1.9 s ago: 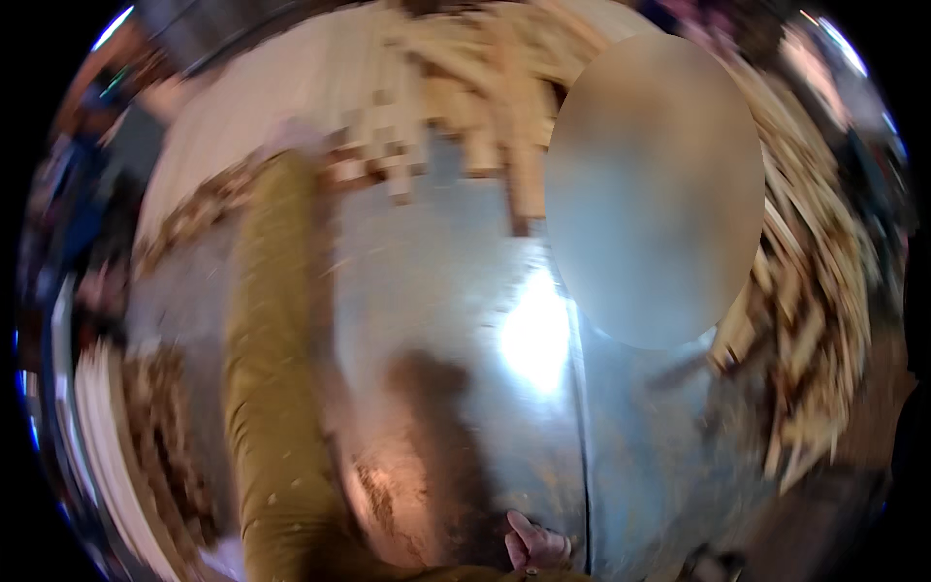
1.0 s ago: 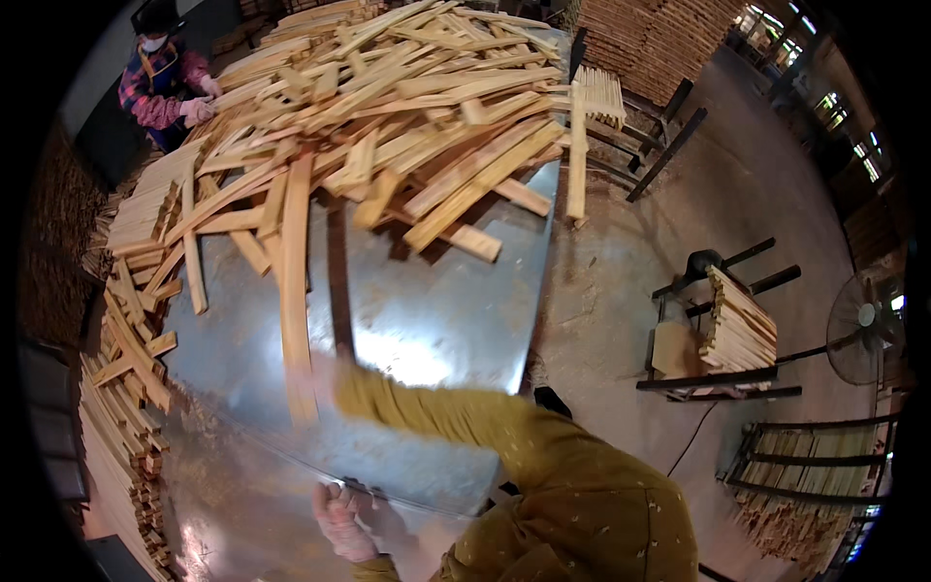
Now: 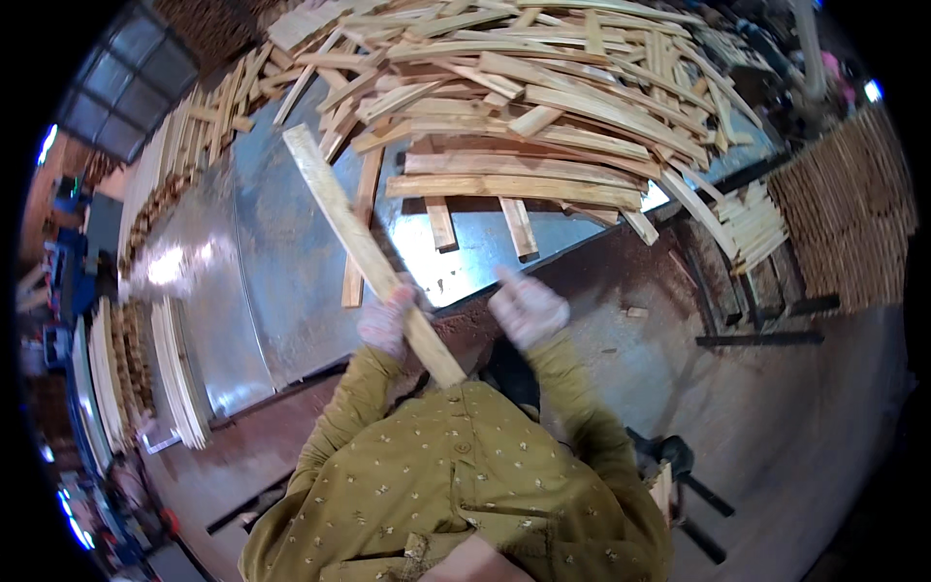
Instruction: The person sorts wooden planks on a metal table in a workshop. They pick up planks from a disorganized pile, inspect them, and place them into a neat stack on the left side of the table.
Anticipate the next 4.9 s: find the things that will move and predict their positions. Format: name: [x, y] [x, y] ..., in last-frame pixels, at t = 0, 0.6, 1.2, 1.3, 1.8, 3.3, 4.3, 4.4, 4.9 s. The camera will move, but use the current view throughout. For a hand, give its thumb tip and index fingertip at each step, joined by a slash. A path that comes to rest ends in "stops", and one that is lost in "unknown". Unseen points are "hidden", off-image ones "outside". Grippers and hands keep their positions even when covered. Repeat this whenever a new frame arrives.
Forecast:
tan wooden plank: [362, 218] [353, 216] [346, 247] [314, 273] [292, 296] [294, 274] [251, 267] [261, 302] [261, 302]
pale wooden plank: [371, 255] [346, 217] [353, 245] [341, 274] [271, 275] [293, 268] [258, 268] [266, 299] [266, 299]
pale curved wooden plank: hidden [491, 81] [464, 127] [370, 136] [331, 220] [302, 264] [263, 266] [271, 296] [271, 296]
pale curved wooden plank: hidden [493, 68] [466, 114] [373, 126] [329, 185] [329, 185] [270, 265] [276, 293] [276, 293]
yellowish knotted wooden plank: [512, 188] [512, 188] [512, 188] [512, 188] [512, 188] [512, 188] [498, 188] [475, 187] [352, 251]
left hand: [407, 288]/[408, 281] [369, 294]/[337, 295] [375, 314]/[360, 326] [364, 333]/[379, 334] [308, 300]/[321, 291] [327, 279]/[306, 299] [312, 301]/[273, 288] [362, 276]/[340, 269] [364, 243]/[368, 249]
right hand: [491, 290]/[494, 269] [609, 137]/[604, 90] [535, 124]/[527, 99] [426, 145]/[422, 119] [334, 317]/[328, 276] [344, 305]/[352, 289] [510, 207]/[507, 170] [492, 205]/[491, 182] [513, 200]/[501, 160]

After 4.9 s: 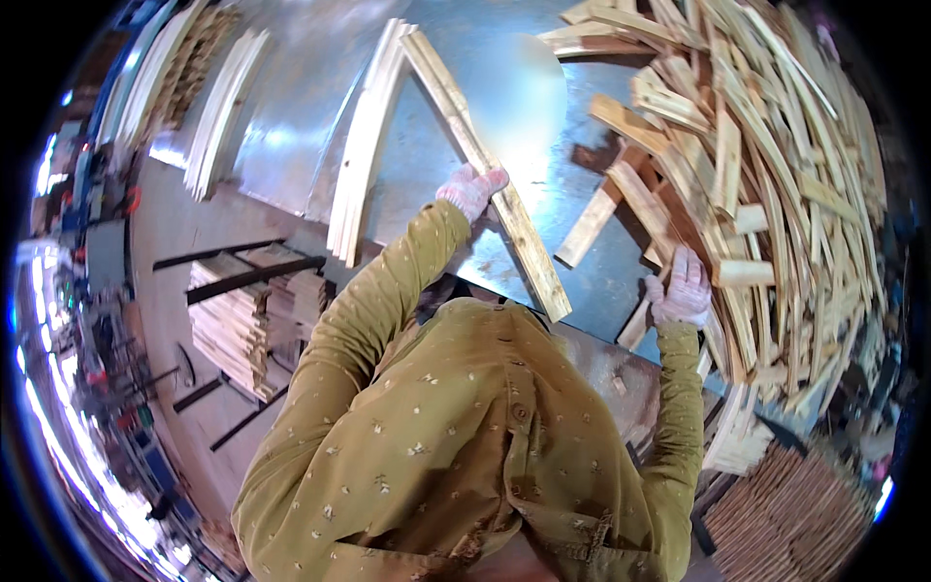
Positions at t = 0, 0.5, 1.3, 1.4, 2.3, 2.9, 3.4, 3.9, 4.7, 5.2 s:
yellowish knotted wooden plank: [487, 172] [411, 133] [385, 142] stops
pinkish wooden plank: [672, 262] [636, 246] [455, 124] [374, 121] [297, 162] stops
light brown wooden plank: hidden hidden [653, 147] [647, 149] [355, 15] [459, 81] [427, 111] [398, 118] stops
wooden plank with dark knot: hidden hidden hidden hidden hidden [491, 119] [552, 207] [517, 151] [516, 115] [506, 88]
light wooden plank: hidden hidden hidden hidden [634, 295] [634, 295] [634, 295] [527, 67] [449, 109] [413, 119]
left hand: [505, 175]/[501, 176] [418, 154]/[386, 125] [504, 164]/[474, 134] [411, 126]/[390, 110] [384, 162]/[341, 105] [484, 181]/[449, 147] [422, 202]/[397, 176] [400, 206]/[362, 175] [434, 206]/[414, 182] [422, 188]/[373, 148]
right hand: [652, 276]/[682, 245] [646, 247]/[653, 229] [523, 134]/[537, 103] [586, 154]/[609, 105] outside [554, 197]/[576, 162] [625, 306]/[648, 254] [509, 87]/[505, 94] [502, 196]/[554, 165] [505, 198]/[551, 159]

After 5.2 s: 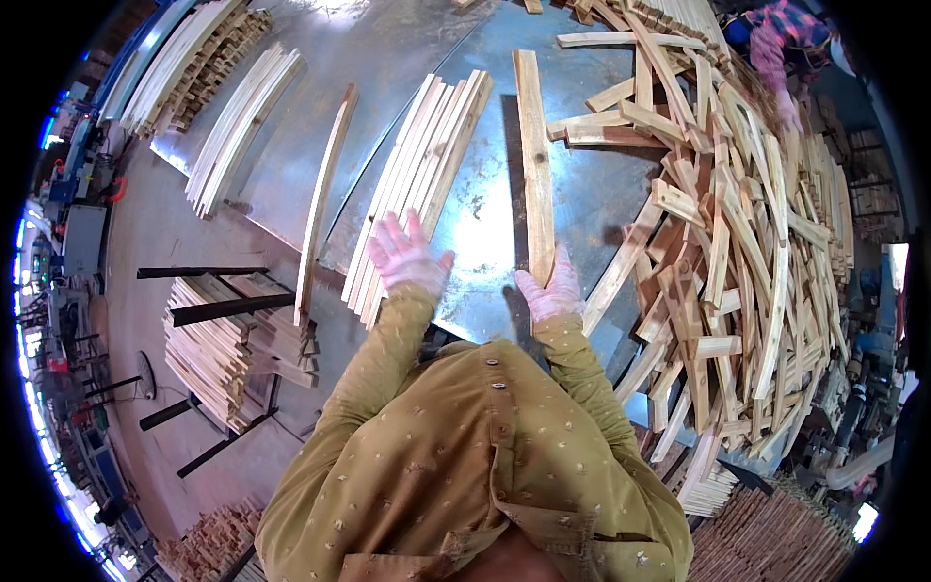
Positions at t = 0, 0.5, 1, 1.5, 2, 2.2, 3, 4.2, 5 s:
pinkish wooden plank: [319, 201] [319, 201] [324, 204] [338, 165] [608, 286] [671, 313] [709, 525] [684, 510] hidden
wooden plank with dark knot: [535, 172] [466, 196] [545, 189] [645, 226] [664, 235] [712, 302] [729, 530] [682, 513] hidden
cream wooden plank: hidden hidden hidden hidden hidden hidden [759, 485] [759, 485] [790, 443]
left hand: [442, 255]/[402, 208] [428, 260]/[383, 212] [328, 243]/[309, 230] [335, 191]/[329, 179] [569, 369]/[578, 334] [605, 414]/[615, 380] [721, 504]/[744, 485] [749, 477]/[767, 465] [753, 462]/[757, 425]
right hand: [521, 275]/[564, 244] [446, 251]/[439, 259] [528, 319]/[559, 283] [534, 352]/[580, 326] [588, 358]/[632, 328] [620, 408]/[669, 385] [693, 529]/[697, 518] [677, 513]/[673, 518] [728, 478]/[755, 453]

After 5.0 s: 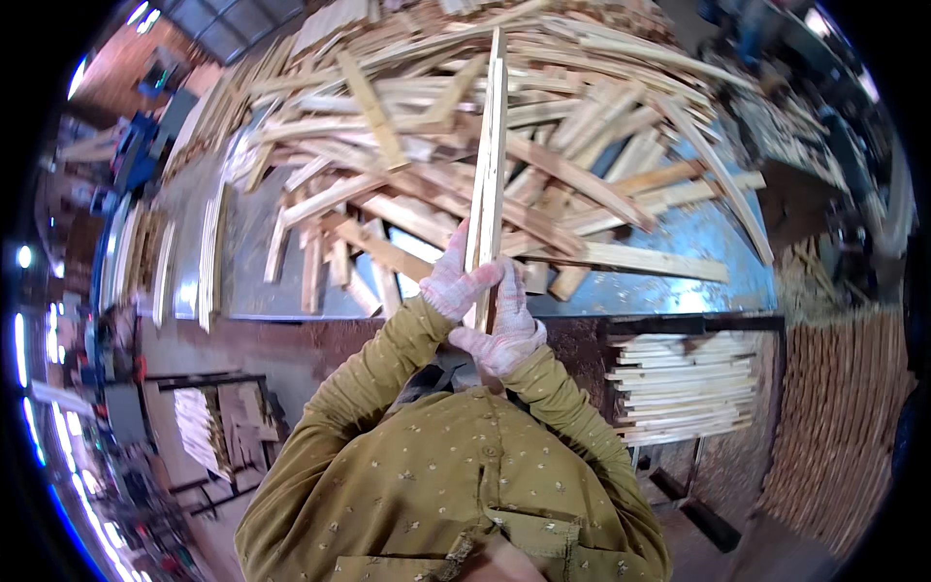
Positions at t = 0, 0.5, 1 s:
cream wooden plank: [483, 182] [245, 198] [198, 231]
pale pinkish wooden plank: [496, 196] [368, 161] [265, 186]
left hand: [496, 267]/[474, 221] [259, 255]/[294, 234] [213, 274]/[237, 251]
right hand: [475, 317]/[511, 254] [383, 249]/[379, 242] [291, 250]/[291, 245]

